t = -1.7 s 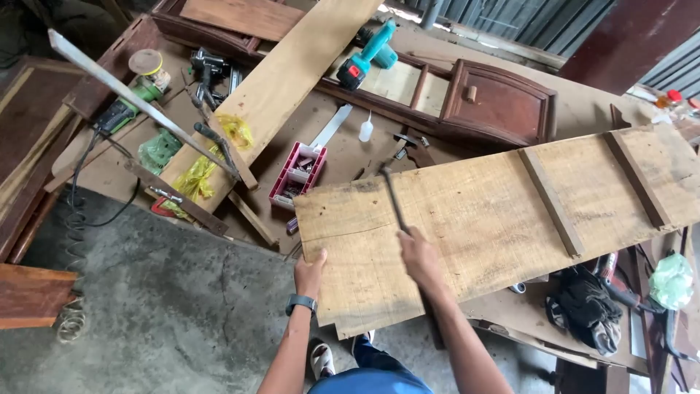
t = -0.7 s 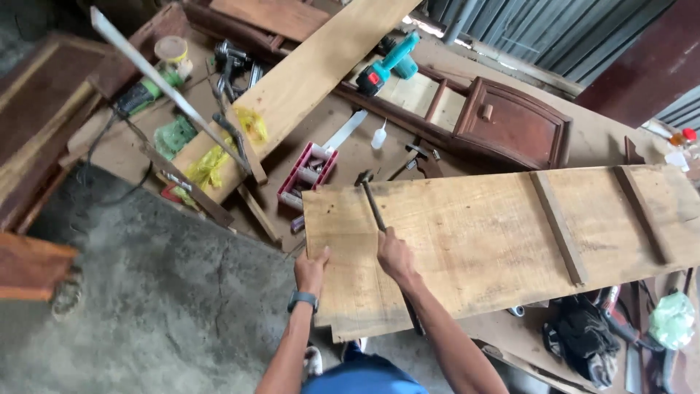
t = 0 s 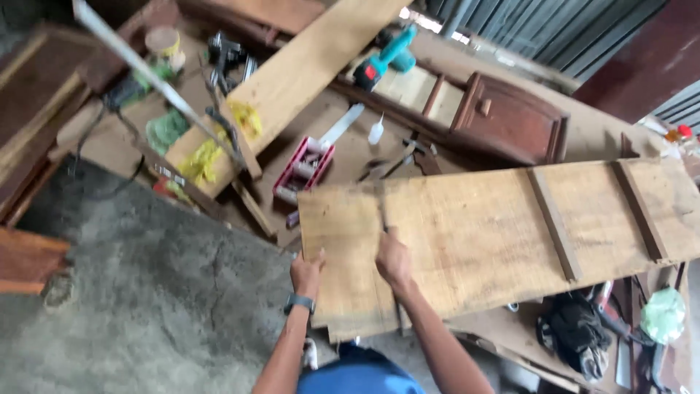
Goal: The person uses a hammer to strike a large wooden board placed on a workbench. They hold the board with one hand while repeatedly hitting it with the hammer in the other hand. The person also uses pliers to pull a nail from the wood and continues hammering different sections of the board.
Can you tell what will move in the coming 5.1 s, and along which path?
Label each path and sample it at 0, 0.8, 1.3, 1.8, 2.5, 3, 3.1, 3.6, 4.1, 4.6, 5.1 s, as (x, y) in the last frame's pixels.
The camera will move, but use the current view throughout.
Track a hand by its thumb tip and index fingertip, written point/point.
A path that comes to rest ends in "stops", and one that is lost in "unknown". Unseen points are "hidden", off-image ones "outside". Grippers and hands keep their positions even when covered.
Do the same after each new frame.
long-handled hammer: (390, 250) (385, 249) (389, 247) (402, 237) (393, 269) (379, 276) (376, 270) (379, 254) (386, 242) (372, 272) (377, 273)
left hand: (326, 250)/(315, 246) (326, 250)/(315, 245) (327, 255)/(316, 251) (325, 261)/(314, 259) (314, 208)/(297, 188) (345, 211)/(341, 204) (348, 216)/(349, 202) (350, 214)/(355, 205) (351, 216)/(355, 207) (348, 217)/(355, 207) (355, 226)/(353, 211)
right hand: (385, 240)/(384, 239) (370, 229)/(378, 238) (375, 229)/(380, 238) (385, 220)/(388, 228) (387, 253)/(379, 260) (374, 258)/(370, 270) (366, 248)/(367, 257) (371, 233)/(369, 239) (380, 232)/(379, 236) (363, 250)/(370, 255) (373, 268)/(379, 256)

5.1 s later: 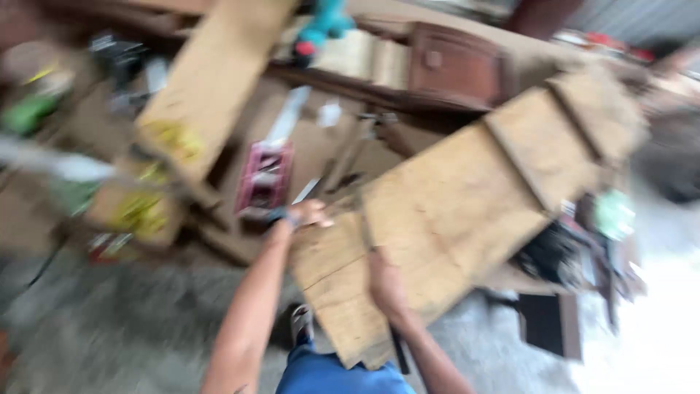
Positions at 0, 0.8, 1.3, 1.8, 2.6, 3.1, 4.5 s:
large wooden board with two cross battens: (472, 199) (470, 200) (468, 201) (467, 198) (458, 207) (463, 216) (489, 208)
long-handled hammer: (381, 274) (379, 275) (378, 255) (397, 245) (432, 323) (441, 329) (389, 259)
left hand: (338, 225)/(329, 207) (332, 225)/(322, 215) (332, 223)/(322, 209) (333, 221)/(323, 205) (332, 213)/(312, 177) (306, 266)/(306, 263) (309, 232)/(289, 222)
right hand: (375, 269)/(377, 256) (364, 255)/(369, 262) (369, 249)/(370, 254) (392, 244)/(388, 247) (439, 306)/(443, 314) (443, 308)/(447, 316) (380, 250)/(381, 249)

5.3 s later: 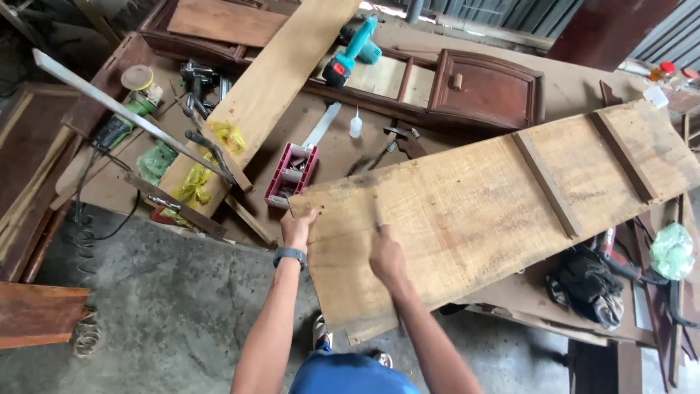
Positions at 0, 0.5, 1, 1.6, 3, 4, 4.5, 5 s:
long-handled hammer: (387, 254) (386, 233) (388, 214) (381, 242) (395, 222) (408, 199) (413, 189) (403, 194)
right hand: (373, 239)/(373, 246) (373, 216)/(379, 222) (375, 213)/(379, 213) (370, 228)/(377, 225) (381, 210)/(386, 207) (392, 191)/(397, 192) (402, 185)/(407, 192) (390, 198)/(393, 195)

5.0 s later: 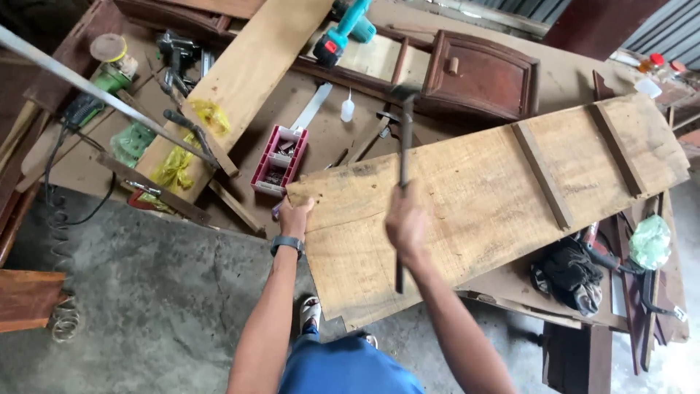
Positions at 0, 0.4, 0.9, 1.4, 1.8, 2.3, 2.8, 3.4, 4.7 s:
large wooden board with two cross battens: (487, 206) (486, 200) (465, 207) (482, 205) (484, 208) (480, 207) (474, 205) (470, 206) (464, 206)
long-handled hammer: (404, 192) (411, 182) (414, 246) (401, 236) (395, 235) (399, 222) (398, 208) (378, 224) (450, 341)
left hand: (317, 198)/(302, 188) (317, 196)/(294, 186) (317, 204)/(296, 189) (320, 205)/(299, 195) (319, 203)/(294, 196) (315, 202)/(300, 189) (314, 193)/(304, 178) (315, 194)/(306, 173) (345, 177)/(337, 179)
right hand: (390, 195)/(392, 191) (403, 186)/(400, 189) (424, 223)/(413, 223) (405, 214)/(396, 218) (397, 214)/(388, 217) (385, 215)/(388, 216) (378, 201)/(379, 184) (363, 220)/(366, 203) (460, 317)/(453, 310)

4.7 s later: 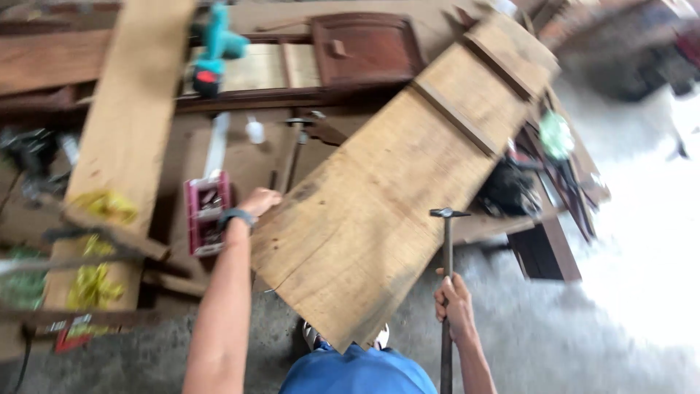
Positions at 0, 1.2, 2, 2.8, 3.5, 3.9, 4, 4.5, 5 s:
large wooden board with two cross battens: (402, 175) (401, 174) (398, 172) (423, 168) outside (604, 88) (542, 100) (439, 143) (410, 151)
long-handled hammer: (447, 301) (328, 236) (461, 282) (436, 238) (447, 232) stops
dark metal pincer pliers: hidden hidden hidden hidden hidden hidden hidden (453, 262) (382, 197)
left hand: (282, 201)/(277, 207) (289, 219)/(291, 199) (283, 218)/(280, 199) (289, 324)/(287, 326) (340, 199)/(314, 156) (316, 251)/(286, 225) (314, 262)/(282, 242) (290, 295)/(280, 283) (292, 285)/(292, 279)
right hand: (446, 278)/(437, 274) (321, 237)/(319, 223) (458, 270)/(471, 256) (444, 221)/(462, 209) (422, 222)/(417, 205) (373, 215)/(366, 214) (372, 226)/(365, 226) (459, 290)/(454, 279) (401, 233)/(372, 217)

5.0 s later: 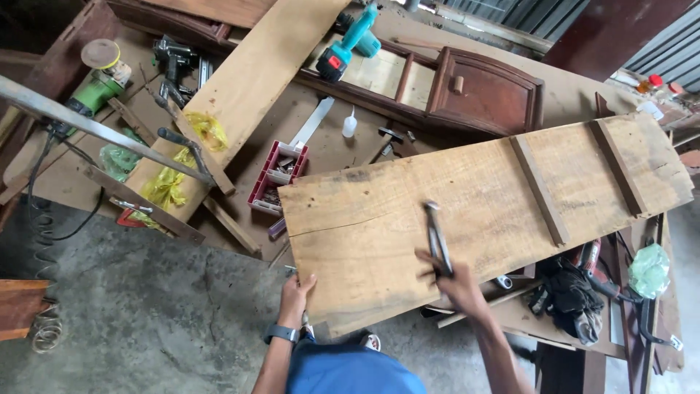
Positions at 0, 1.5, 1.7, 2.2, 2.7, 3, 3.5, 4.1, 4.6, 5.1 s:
large wooden board with two cross battens: (488, 213) (481, 211) (483, 211) (483, 211) (484, 214) (472, 210) (480, 211) stops
dark metal pincer pliers: (439, 243) (354, 162) (358, 163) (361, 160) (363, 165) (365, 163) (371, 165) (370, 176) (369, 189) (383, 228)
left hand: (315, 276)/(316, 271) (314, 261)/(307, 247) (315, 261)/(307, 248) (316, 262)/(308, 250) (314, 264)/(306, 252) (294, 250)/(278, 236) (355, 179)/(357, 163) (355, 175)/(353, 170) (347, 183)/(352, 166) (320, 173)/(338, 168)
right hand: (440, 287)/(419, 256) (365, 184)/(362, 161) (371, 183)/(372, 156) (362, 179)/(373, 163) (376, 176)/(377, 170) (366, 165)/(357, 148) (366, 168)/(373, 173) (374, 182)/(378, 188) (381, 204)/(387, 203) (388, 257)/(394, 245)

